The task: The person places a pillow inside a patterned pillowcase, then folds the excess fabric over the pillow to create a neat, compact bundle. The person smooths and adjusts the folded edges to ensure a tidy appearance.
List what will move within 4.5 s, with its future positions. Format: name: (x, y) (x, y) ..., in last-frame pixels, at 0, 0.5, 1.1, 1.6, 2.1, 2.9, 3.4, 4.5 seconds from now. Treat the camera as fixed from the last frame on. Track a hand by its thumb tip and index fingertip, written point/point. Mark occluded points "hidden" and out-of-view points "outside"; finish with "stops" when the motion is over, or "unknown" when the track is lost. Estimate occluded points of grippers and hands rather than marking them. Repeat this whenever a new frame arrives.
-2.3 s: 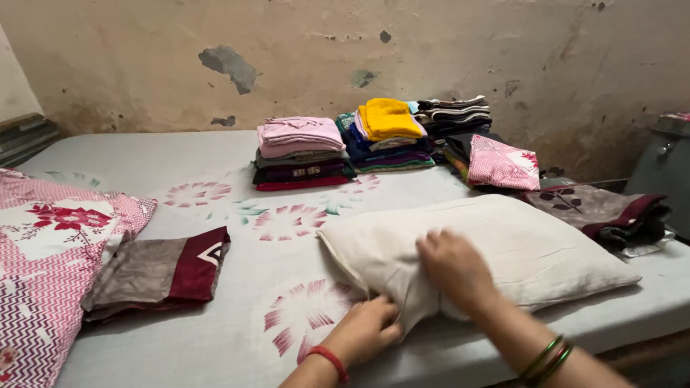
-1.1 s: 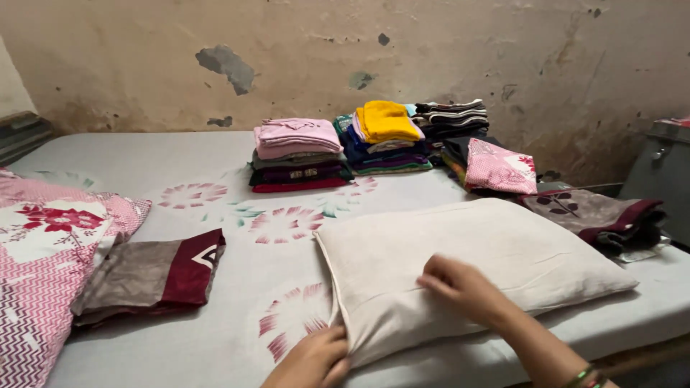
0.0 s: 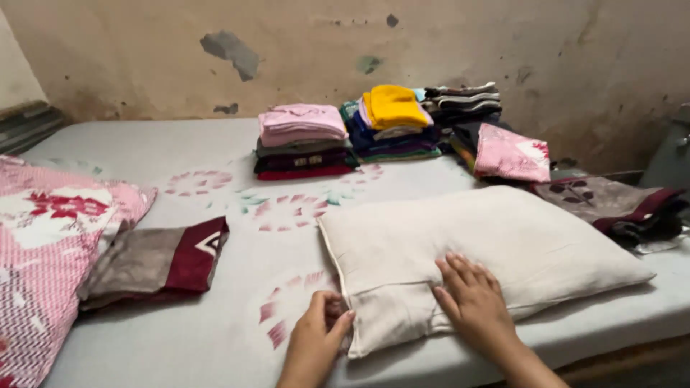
white pillow: (474, 261) (475, 261) (476, 262) (475, 263) (475, 258) (472, 265) (478, 262) (451, 247)
left hand: (350, 318)/(337, 304) (342, 314)/(338, 305) (364, 345)/(359, 330) (351, 366)/(354, 319) (379, 356)/(375, 309) (327, 290)/(324, 283) (386, 301)/(373, 271) (348, 227)/(334, 221)
right hand: (438, 294)/(442, 263) (437, 292)/(441, 263) (355, 308)/(363, 299) (369, 347)/(361, 306) (435, 317)/(407, 294) (438, 249)/(446, 243) (445, 222)/(452, 224) (406, 210)/(408, 211)

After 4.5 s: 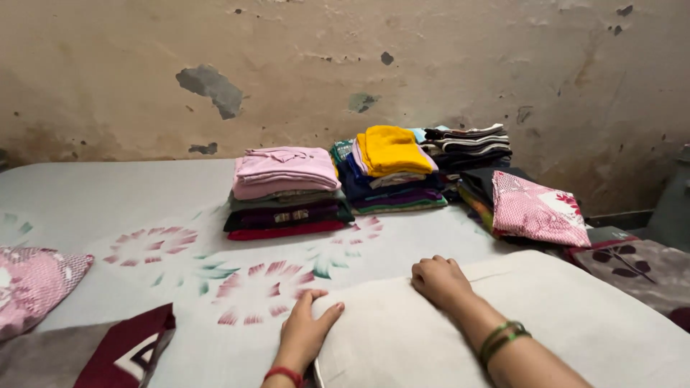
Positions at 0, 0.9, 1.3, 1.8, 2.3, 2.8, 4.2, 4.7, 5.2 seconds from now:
white pillow: (480, 334) (489, 328) (486, 331) (491, 327) (482, 330) (513, 373) outside stops
maroon and grey patterned pillowcase: (86, 356) (86, 356) (86, 356) (86, 356) (86, 356) (86, 356) (86, 356) (134, 357) (153, 354)
left hand: (341, 306)/(323, 294) (343, 306)/(329, 291) (345, 305)/(329, 291) (357, 307)/(335, 275) (327, 306)/(314, 286) (326, 331)/(299, 299) outside outside outside
right hand: (415, 277)/(417, 277) (440, 249)/(440, 247) (413, 290)/(433, 294) (429, 283)/(443, 283) (407, 291)/(409, 276) (417, 298)/(421, 280) outside outside outside

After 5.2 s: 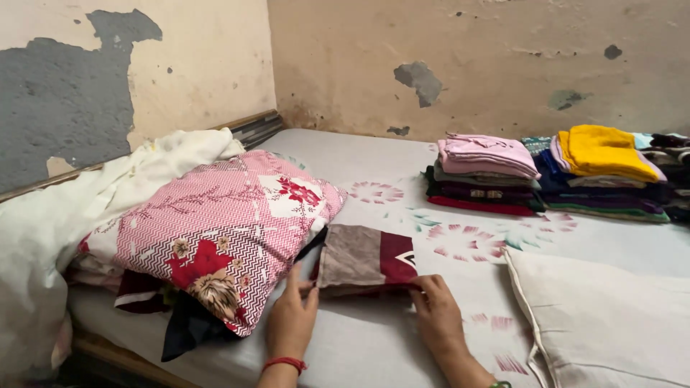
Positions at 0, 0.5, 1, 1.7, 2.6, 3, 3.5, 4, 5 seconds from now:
maroon and grey patterned pillowcase: (367, 259) (385, 284) (393, 292) (405, 231) (378, 175) (363, 200) (356, 206) (305, 272) (307, 278)
left hand: (316, 291)/(298, 264) (376, 329)/(370, 298) (421, 342)/(420, 326) (409, 185)/(412, 192) (267, 122)/(274, 111) (221, 139)/(231, 137) (211, 162)/(215, 157) (153, 242)/(161, 225) (258, 258)/(260, 257)
right hand: (413, 292)/(414, 283) (462, 292)/(453, 294) (499, 325)/(501, 312) (408, 295)/(441, 262) (449, 214)/(459, 199) (487, 217)/(476, 211) (472, 197)/(474, 190) (413, 363)/(412, 344) (460, 284)/(459, 274)

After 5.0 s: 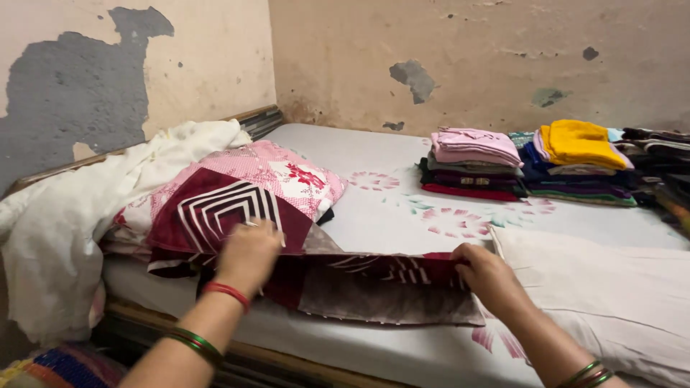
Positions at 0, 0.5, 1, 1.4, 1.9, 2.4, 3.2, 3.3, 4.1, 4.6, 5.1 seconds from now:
white pillow: (609, 307) (609, 307) (609, 307) (609, 307) (609, 307) (609, 307) (609, 307) (609, 307) (609, 307) outside outside
maroon and grey patterned pillowcase: (313, 264) (314, 259) (311, 237) (307, 248) (303, 255) (302, 251) (308, 253) (307, 253) (320, 256) (312, 260) (313, 261)
left hand: (270, 242)/(271, 242) (204, 182)/(210, 172) (289, 171)/(272, 135) (294, 185)/(282, 156) (299, 191)/(291, 177) (317, 223)/(311, 198) (366, 331)/(377, 307) (360, 328)/(377, 309) (426, 358)/(426, 332) (454, 309)/(452, 293) (447, 307)/(441, 292)
right hand: (458, 266)/(457, 257) (461, 226)/(457, 223) (458, 213)/(456, 210) (438, 229)/(444, 217) (434, 242)/(443, 227) (449, 251)/(463, 236) (470, 338)/(458, 304) (473, 333)/(459, 310) (483, 374)/(473, 335) (633, 370)/(615, 304) (633, 342)/(611, 296)

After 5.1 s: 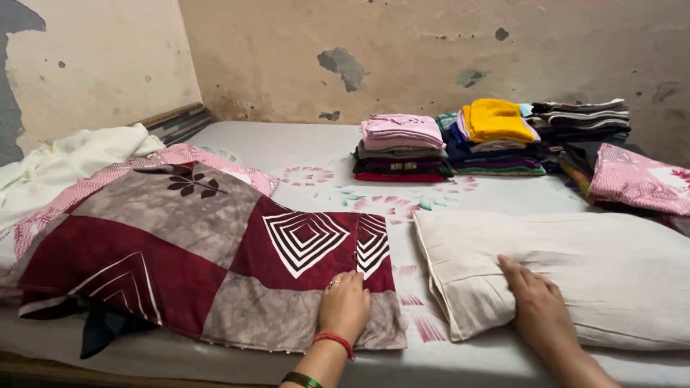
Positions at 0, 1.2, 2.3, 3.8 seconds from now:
white pillow: (569, 280) (567, 278) (525, 280) (477, 272)
maroon and grey patterned pillowcase: (224, 262) (221, 264) (210, 257) (200, 255)
left hand: (367, 289)/(361, 274) (354, 278)/(347, 276) (324, 257)/(319, 250) (320, 298)/(313, 287)
right hand: (524, 295)/(505, 256) (490, 283)/(489, 256) (436, 302)/(438, 264) (356, 308)/(340, 268)

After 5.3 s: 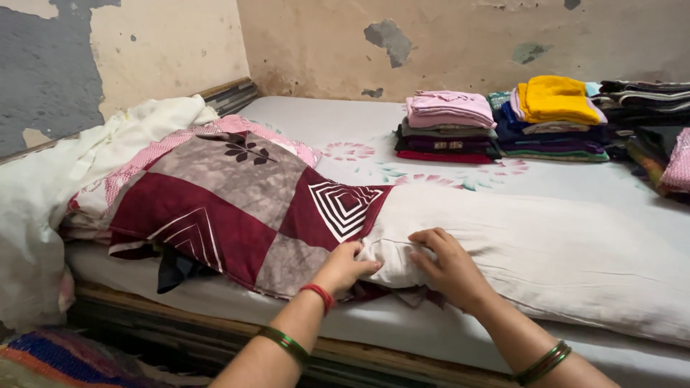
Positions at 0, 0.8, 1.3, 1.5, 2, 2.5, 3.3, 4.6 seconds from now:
white pillow: (528, 259) (533, 264) (520, 260) (519, 262) (518, 263) (528, 266) (542, 270) (522, 270)
left hand: (377, 266)/(368, 261) (368, 237)/(362, 242) (360, 249)/(355, 243) (358, 243)/(349, 234) (380, 290)/(378, 278) (387, 280)/(388, 275) (396, 283)/(402, 277) (418, 315)/(413, 311)
right hand: (414, 255)/(413, 242) (381, 282)/(381, 226) (375, 283)/(370, 245) (382, 272)/(367, 252) (398, 258)/(381, 247) (376, 250)/(366, 249) (455, 300)/(413, 252) (436, 304)/(419, 280)

